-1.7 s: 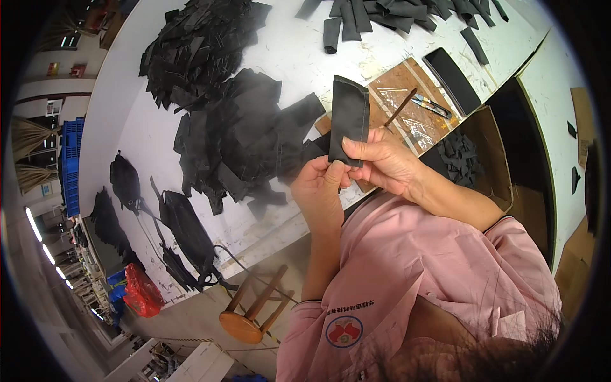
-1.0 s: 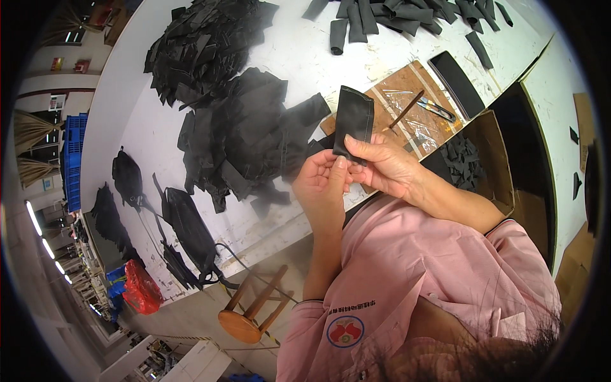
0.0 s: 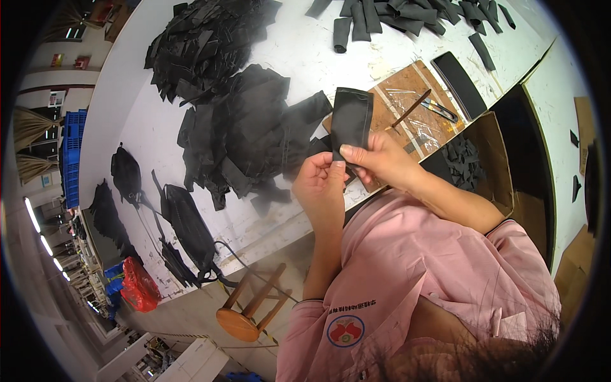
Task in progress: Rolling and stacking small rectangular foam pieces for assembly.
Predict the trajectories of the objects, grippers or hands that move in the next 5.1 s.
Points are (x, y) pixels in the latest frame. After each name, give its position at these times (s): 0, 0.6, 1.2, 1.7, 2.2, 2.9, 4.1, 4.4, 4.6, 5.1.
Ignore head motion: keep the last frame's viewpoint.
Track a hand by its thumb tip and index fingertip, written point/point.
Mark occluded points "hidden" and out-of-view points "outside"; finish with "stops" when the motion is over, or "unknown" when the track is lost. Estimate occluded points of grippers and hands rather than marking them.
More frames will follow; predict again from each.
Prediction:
black fabric sleeve piece: (351, 122) (333, 137) (339, 142) (341, 145) (331, 141) (341, 145) (398, 108) (397, 108) (397, 111) (404, 105)
left hand: (338, 158)/(334, 154) (334, 159)/(325, 155) (351, 157)/(343, 152) (335, 156)/(324, 151) (324, 158)/(314, 147) (332, 165)/(326, 153) (384, 104)/(379, 82) (386, 103)/(387, 97) (391, 112)/(389, 105) (422, 109)/(421, 103)
right hand: (346, 151)/(349, 162) (350, 159)/(347, 151) (356, 149)/(357, 143) (357, 149)/(356, 144) (345, 158)/(343, 149) (350, 155)/(356, 164) (406, 93)/(410, 109) (412, 125)/(417, 98) (404, 126)/(409, 112) (405, 121)/(413, 121)

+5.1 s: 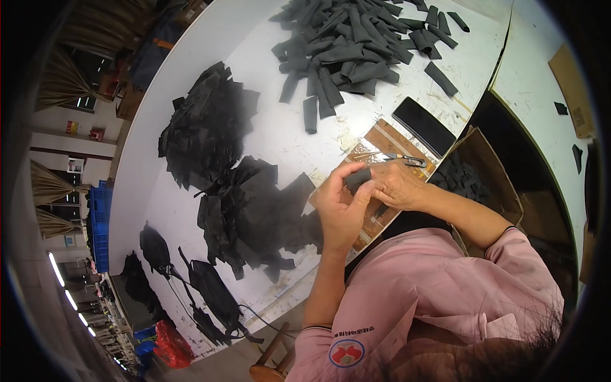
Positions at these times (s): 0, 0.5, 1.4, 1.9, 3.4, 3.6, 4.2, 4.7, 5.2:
black fabric sleeve piece: hidden hidden hidden (280, 219) (308, 222) (309, 222) (301, 227) (294, 231) (293, 233)
left hand: (369, 180)/(368, 175) (367, 179)/(365, 173) (292, 188)/(287, 187) (266, 212)/(263, 215) (298, 232)/(299, 229) (299, 231)/(301, 229) (304, 235)/(305, 233) (296, 238)/(300, 236) (294, 241)/(293, 237)
right hand: (364, 191)/(373, 186) (365, 190)/(374, 185) (373, 165)/(378, 167) (317, 231)/(322, 222) (326, 231)/(327, 228) (326, 232)/(327, 229) (306, 241)/(309, 234) (306, 234)/(304, 236) (306, 238)/(302, 238)

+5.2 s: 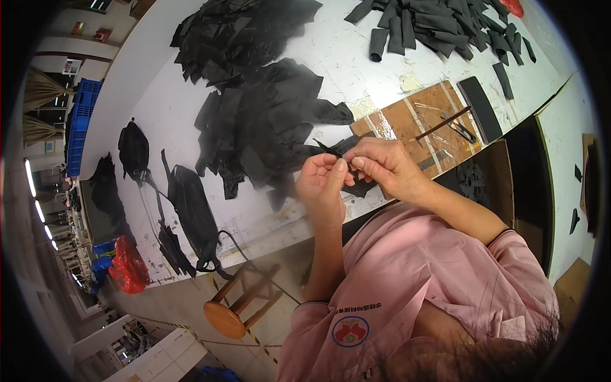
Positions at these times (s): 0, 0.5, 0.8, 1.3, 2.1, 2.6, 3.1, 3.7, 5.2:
black fabric sleeve piece: (341, 152) (344, 153) (342, 152) (339, 152) (354, 146) (346, 144) (358, 144) (346, 144) (443, 165)
left hand: (338, 162)/(337, 157) (340, 161)/(337, 160) (337, 160)/(336, 159) (342, 161)/(338, 160) (347, 159)/(345, 160) (343, 158)/(333, 154) (342, 161)/(337, 157) (351, 161)/(344, 156) (431, 148)/(422, 133)
right hand: (358, 162)/(350, 162) (354, 166)/(351, 165) (352, 167)/(350, 163) (356, 156)/(354, 153) (361, 159)/(361, 158) (362, 163)/(363, 154) (363, 165)/(364, 160) (365, 157)/(365, 150) (458, 149)/(456, 158)

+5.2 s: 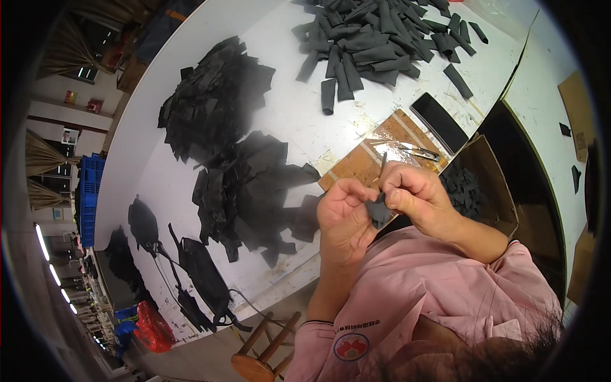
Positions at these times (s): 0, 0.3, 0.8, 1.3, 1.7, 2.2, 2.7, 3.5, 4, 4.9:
black fabric sleeve piece: (379, 208) (374, 174) (384, 172) (369, 169) (385, 161) (384, 161) (369, 165) (376, 166) (381, 162) hidden
left hand: (365, 196)/(356, 185) (356, 166)/(373, 145) (380, 175)/(377, 160) (362, 169)/(363, 162) (392, 163)/(390, 155) (388, 163)/(385, 151) (351, 165)/(354, 156) (369, 165)/(368, 158) (360, 169)/(357, 160) (309, 209)/(304, 208)
right hand: (387, 192)/(391, 197) (389, 150)/(392, 165) (376, 157)/(380, 168) (383, 175)/(386, 160) (384, 173)/(383, 163) (381, 174)/(387, 168) (377, 179)/(389, 170) (377, 177)/(386, 170) (383, 171)/(392, 164) (352, 217)/(362, 217)

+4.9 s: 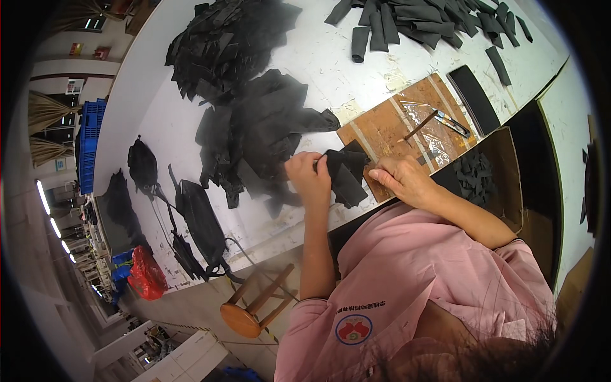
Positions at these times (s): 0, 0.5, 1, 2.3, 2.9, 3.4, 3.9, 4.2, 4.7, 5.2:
black fabric sleeve piece: (334, 166) (382, 180) (401, 194) (384, 165) (415, 157) (379, 109) (394, 129) (403, 120) (408, 121) (416, 124)
left hand: (324, 158)/(319, 156) (341, 182)/(356, 166) (378, 185)/(379, 181) (376, 180)/(370, 159) (416, 145)/(421, 136) (375, 99)/(388, 79) (399, 126)/(400, 108) (408, 117)/(406, 102) (433, 122)/(434, 109) (436, 121)/(431, 113)
right hand: (374, 175)/(383, 177) (387, 174)/(385, 166) (396, 190)/(395, 185) (387, 159)/(388, 168) (446, 127)/(446, 139) (411, 92)/(417, 112) (414, 117)/(417, 129) (426, 112)/(427, 113) (421, 133)/(425, 126) (419, 131)/(425, 128)

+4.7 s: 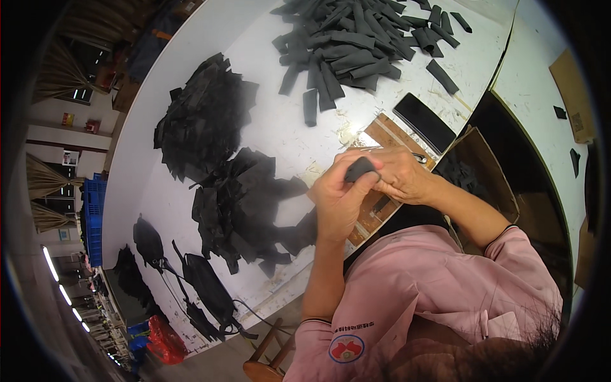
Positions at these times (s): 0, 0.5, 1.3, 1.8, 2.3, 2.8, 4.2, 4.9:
black fabric sleeve piece: (361, 170) (369, 170) (350, 177) (355, 153) (360, 130) (365, 108) stops
black fabric sleeve piece: hidden hidden hidden (320, 242) (320, 242) (310, 241) (287, 261) (308, 263)
left hand: (367, 174)/(366, 162) (371, 171)/(366, 165) (325, 184)/(329, 176) (310, 212)/(301, 204) (307, 233)/(300, 227) (328, 251)/(323, 250) (281, 250)/(294, 248) (312, 255)/(313, 251)
right hand: (362, 185)/(368, 175) (362, 182)/(370, 176) (357, 190)/(370, 180) (372, 109)/(372, 112) (353, 229)/(365, 225) (349, 238)/(357, 232) (307, 252)/(309, 243) (325, 249)/(332, 245)

